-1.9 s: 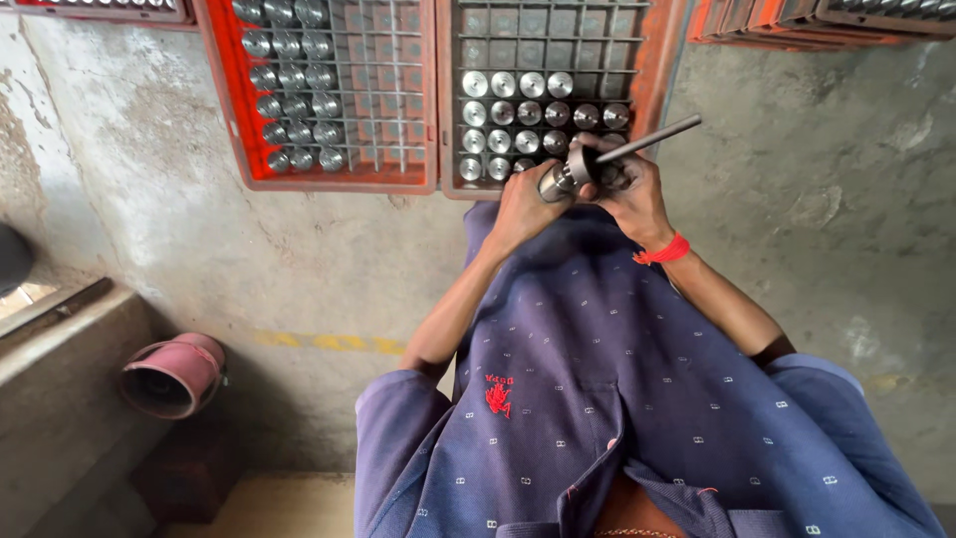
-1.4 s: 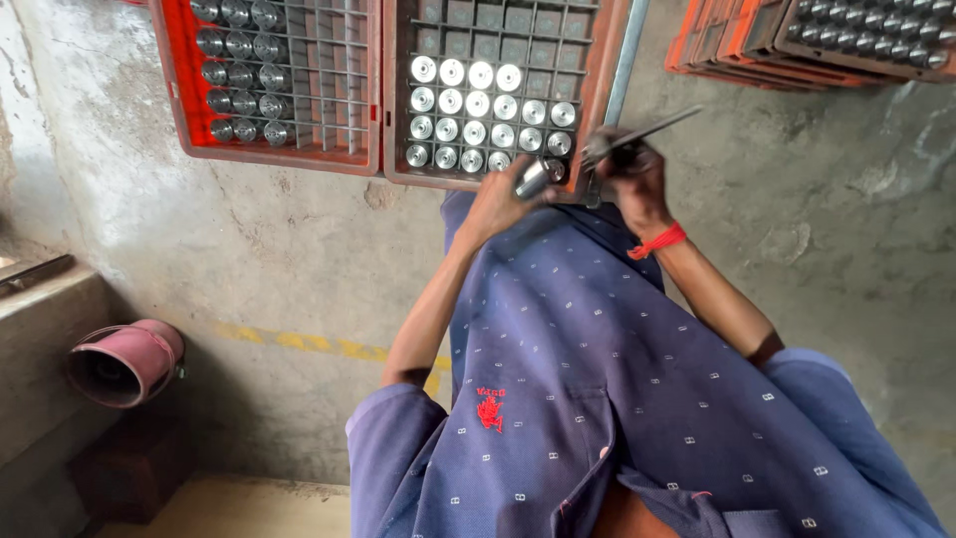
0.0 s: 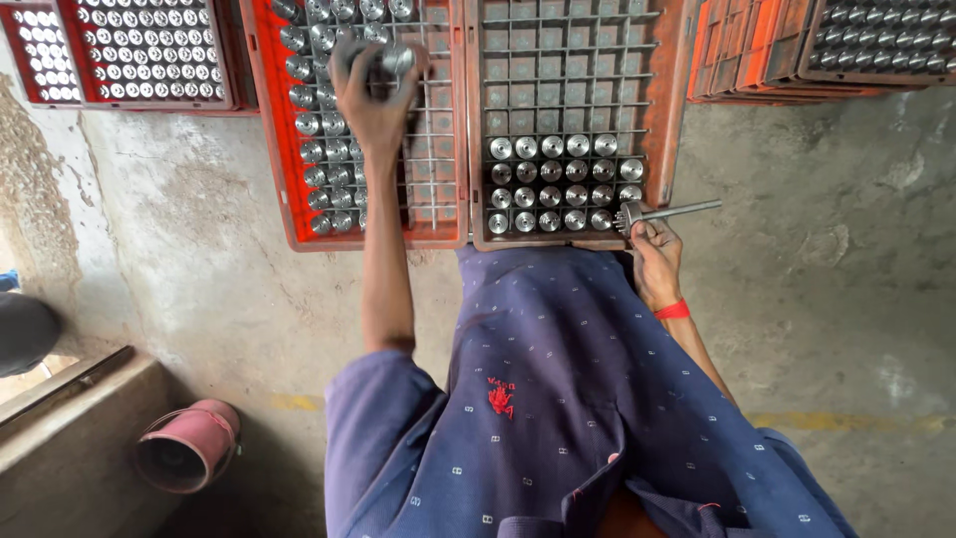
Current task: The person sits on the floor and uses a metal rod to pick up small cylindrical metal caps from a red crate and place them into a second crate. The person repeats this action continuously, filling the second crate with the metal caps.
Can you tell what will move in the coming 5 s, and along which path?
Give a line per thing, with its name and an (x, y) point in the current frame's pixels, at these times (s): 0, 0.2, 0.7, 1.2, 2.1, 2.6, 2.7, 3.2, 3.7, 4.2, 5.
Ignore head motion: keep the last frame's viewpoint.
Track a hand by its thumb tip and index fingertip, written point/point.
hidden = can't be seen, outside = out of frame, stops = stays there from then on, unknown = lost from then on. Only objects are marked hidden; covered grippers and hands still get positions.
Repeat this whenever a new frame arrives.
metal rod tool with pronged round head: (657, 214) (634, 191) (596, 202) (609, 199) (655, 200) (669, 233) (662, 221) (617, 206) (648, 177) (654, 204) (652, 236)
steel cylindrical cap: (394, 61) (437, 128) (550, 230) (561, 229) (642, 149) stops
steel cylindrical cap: hidden hidden hidden hidden hidden (360, 63) (383, 95) (566, 237) (547, 216) (506, 125) (507, 118)
left hand: (421, 59)/(387, 33) (473, 131)/(462, 121) (561, 242)/(553, 216) (574, 249)/(568, 204) (382, 44)/(344, 15) (391, 64)/(357, 41) (421, 101)/(391, 78) (581, 251)/(572, 230) (562, 228)/(551, 187) (497, 131)/(507, 108) (423, 23)/(391, 3)
right hand: (634, 228)/(638, 208) (604, 216)/(607, 191) (565, 239)/(564, 193) (584, 230)/(585, 195) (630, 214)/(637, 199) (642, 239)/(648, 226) (634, 234)/(640, 219) (589, 245)/(589, 203) (625, 205)/(626, 180) (633, 222)/(642, 201) (623, 244)/(631, 227)

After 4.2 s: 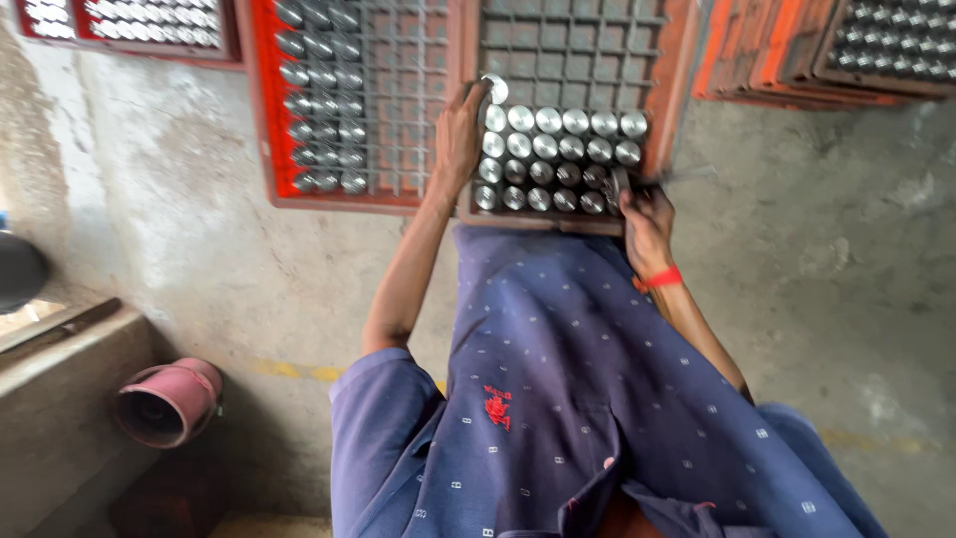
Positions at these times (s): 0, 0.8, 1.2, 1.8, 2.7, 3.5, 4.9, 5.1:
metal rod tool with pronged round head: (645, 185) (642, 219) (597, 159) (621, 148) (652, 193) (607, 159) (647, 173) (627, 167)
steel cylindrical cap: hidden outside (510, 176) (545, 192) (491, 49) stops
steel cylindrical cap: hidden hidden hidden hidden hidden (488, 145) (517, 78) (517, 78)
left hand: (484, 97)/(495, 72) outside (530, 185)/(521, 166) (563, 209)/(545, 170) outside (510, 152)/(508, 141) (398, 149)/(388, 126) (365, 156)/(332, 137)
right hand: (623, 203)/(634, 182) (611, 226)/(621, 209) (568, 192)/(572, 160) (598, 173)/(599, 150) (620, 206)/(629, 195) (582, 191)/(587, 163) (620, 194)/(629, 171) (601, 188)/(605, 167)

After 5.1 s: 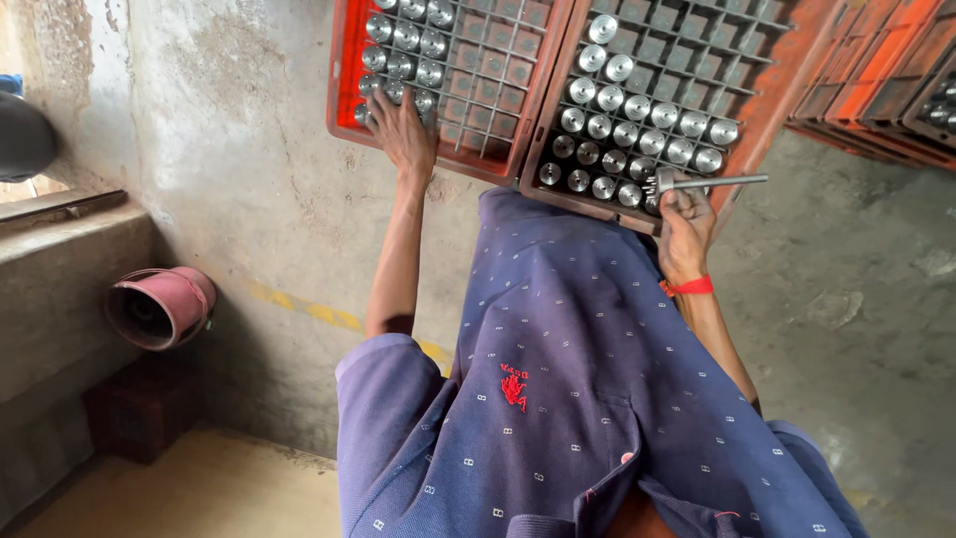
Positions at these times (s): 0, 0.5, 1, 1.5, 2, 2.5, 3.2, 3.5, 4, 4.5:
metal rod tool with pronged round head: (696, 182) (657, 173) (678, 179) (755, 170) (724, 186) (684, 163) (678, 150) (680, 179) (758, 177) (722, 188)
steel cylindrical cap: (423, 102) (428, 113) (611, 195) (619, 101) (641, 25) stops
steel cylindrical cap: (417, 125) (417, 125) (417, 125) (417, 125) (417, 125) (428, 122) (597, 164) (630, 188) (628, 4) outside
left hand: (433, 105)/(405, 77) (421, 100)/(436, 85) (621, 209)/(621, 175) (618, 123)/(608, 75) (555, 97)/(568, 74) (441, 127)/(416, 116) (601, 177)/(597, 154) (629, 207)/(634, 177) (604, 21)/outside (514, 98)/(522, 66)
right hand: (663, 196)/(673, 176) (629, 198)/(636, 166) (637, 204)/(652, 167) (710, 188)/(728, 164) (686, 200)/(700, 186) (649, 183)/(661, 154) (640, 171)/(648, 151) (642, 202)/(658, 165) (717, 186)/(730, 176) (687, 197)/(700, 188)

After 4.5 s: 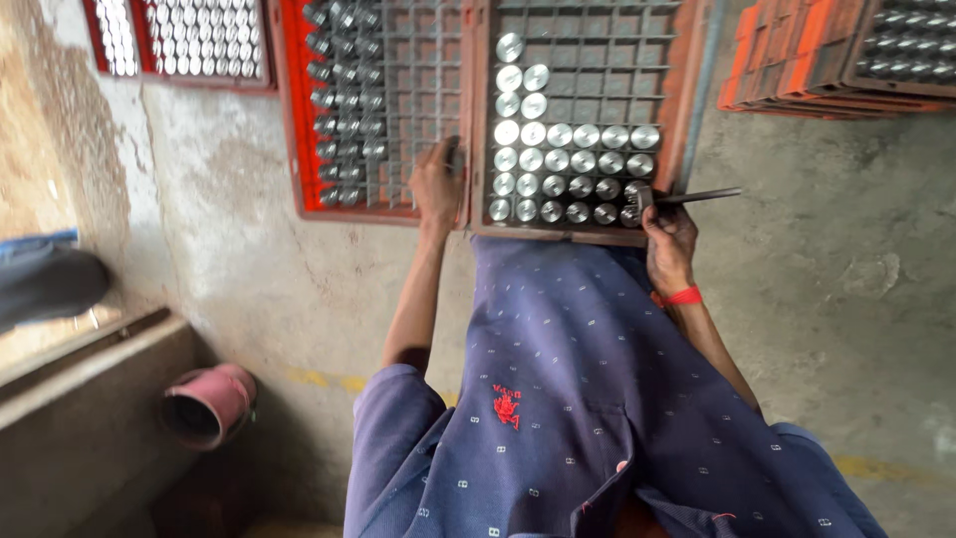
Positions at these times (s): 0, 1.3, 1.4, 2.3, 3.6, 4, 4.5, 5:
metal rod tool with pronged round head: (675, 199) (619, 190) (623, 199) (681, 200) (603, 182) (616, 199) (709, 184) (671, 195)
steel cylindrical cap: (351, 196) (563, 214) (573, 215) (504, 21) hidden hidden (512, 19) (512, 19)
steel cylindrical cap: (329, 197) (329, 197) (329, 197) (329, 197) (456, 181) (569, 220) (526, 101) (523, 65)
left hand: (453, 162)/(453, 134) (576, 228)/(570, 202) (585, 225)/(580, 201) (504, 34)/(519, 1) (481, 187)/(473, 176) (579, 232)/(580, 201) (549, 108)/(521, 77) (489, 56)/outside
right hand: (644, 214)/(654, 203) (588, 222)/(596, 187) (588, 228)/(601, 189) (646, 219)/(659, 200) (578, 211)/(583, 186) (587, 224)/(595, 192) (672, 199)/(686, 177) (640, 210)/(650, 197)

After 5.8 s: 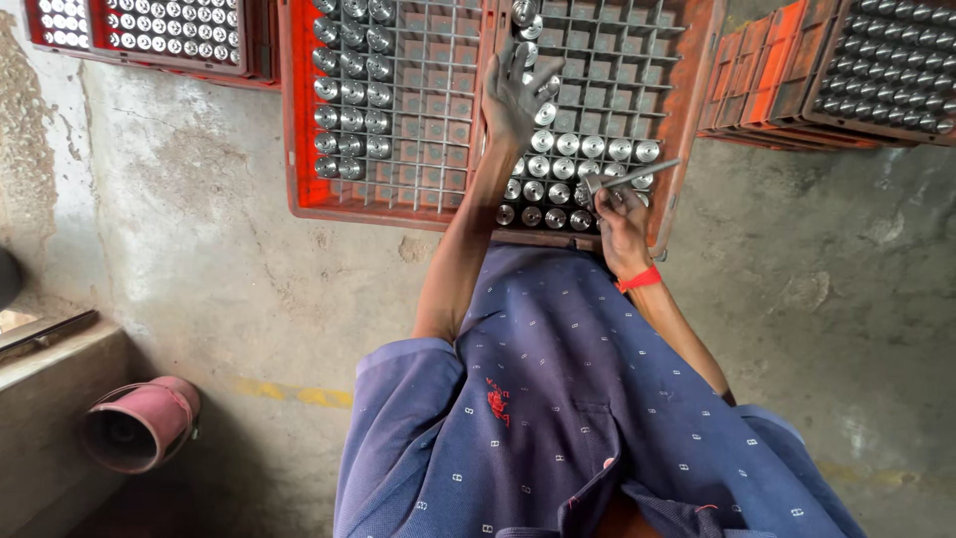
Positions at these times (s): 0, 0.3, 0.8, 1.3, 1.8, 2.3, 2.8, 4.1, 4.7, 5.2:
metal rod tool with pronged round head: (621, 179) (629, 195) (624, 198) (609, 192) (580, 195) (591, 218) (664, 199) (578, 200) (595, 215) (676, 189)
steel cylindrical cap: (326, 167) (326, 167) (326, 167) (323, 169) (420, 191) (551, 236) (543, 130) (554, 122) stops
steel cylindrical cap: (351, 169) (351, 169) (351, 169) (351, 169) (351, 169) (351, 169) (351, 169) (397, 183) (557, 238) (562, 181)
left hand: (486, 40)/(515, 12) (469, 26)/outside (512, 106)/(520, 110) (343, 172)/(315, 147) (453, 183)/(444, 186) (557, 254)/(556, 220) (533, 147)/(534, 110) (425, 183)/(408, 173) (566, 255)/(555, 225) (567, 195)/(555, 160)
right hand: (596, 202)/(603, 186) (603, 209)/(610, 198) (597, 212)/(604, 199) (589, 206)/(591, 193) (559, 224)/(560, 203) (568, 246)/(570, 214) (632, 219)/(645, 208) (559, 230)/(561, 205) (573, 243)/(574, 213) (646, 199)/(657, 186)

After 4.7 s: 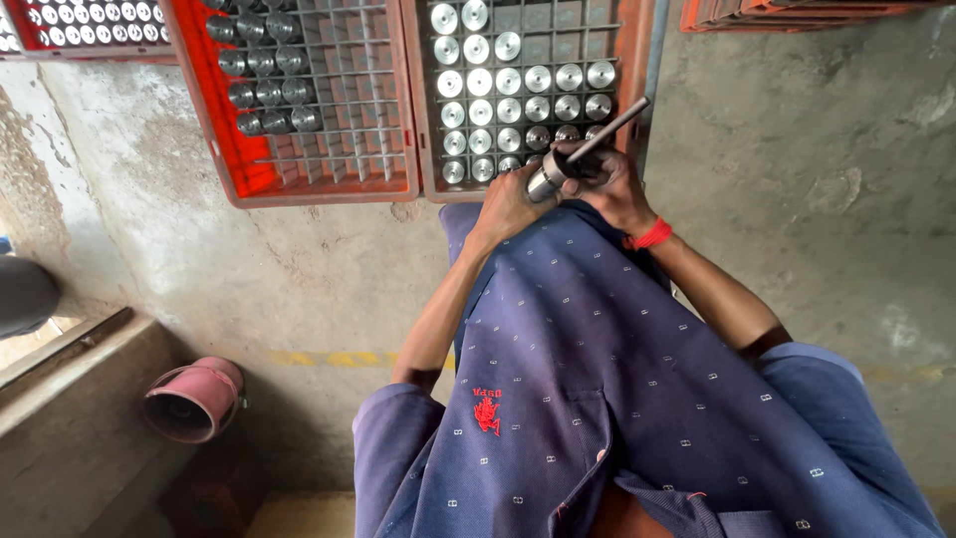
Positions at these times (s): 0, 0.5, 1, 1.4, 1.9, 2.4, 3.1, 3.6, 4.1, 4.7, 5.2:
metal rod tool with pronged round head: (586, 148) (685, 97) (691, 120) (631, 109) (563, 133) (583, 155) (672, 124) (634, 124) (590, 134) (592, 130) (622, 125)
steel cylindrical cap: (542, 184) (540, 112) (546, 37) stops
steel cylindrical cap: (305, 118) (305, 118) (305, 118) (305, 118) (344, 146) (541, 179) (571, 38) (582, 33) stops
steel cylindrical cap: (275, 121) (275, 121) (275, 121) (275, 121) (275, 121) (275, 121) (275, 121) (281, 114) (252, 167) (533, 167) (575, 158)
left hand: (559, 199)/(544, 165) (553, 126)/(534, 85) (452, 107)/(451, 89) (337, 107)/(299, 85) (372, 130)/(356, 129) (557, 193)/(547, 157) (551, 92)/(572, 56) (307, 118)/(257, 96) (295, 150)/(276, 135) (547, 178)/(539, 150) (580, 178)/(570, 144)
right hand: (564, 185)/(562, 148) (649, 116)/(661, 97) (657, 141)/(668, 115) (601, 134)/(607, 106) (548, 173)/(544, 141) (558, 188)/(556, 149) (637, 151)/(648, 130) (605, 158)/(612, 124) (565, 163)/(567, 139) (561, 165)/(566, 126) (598, 156)/(601, 122)

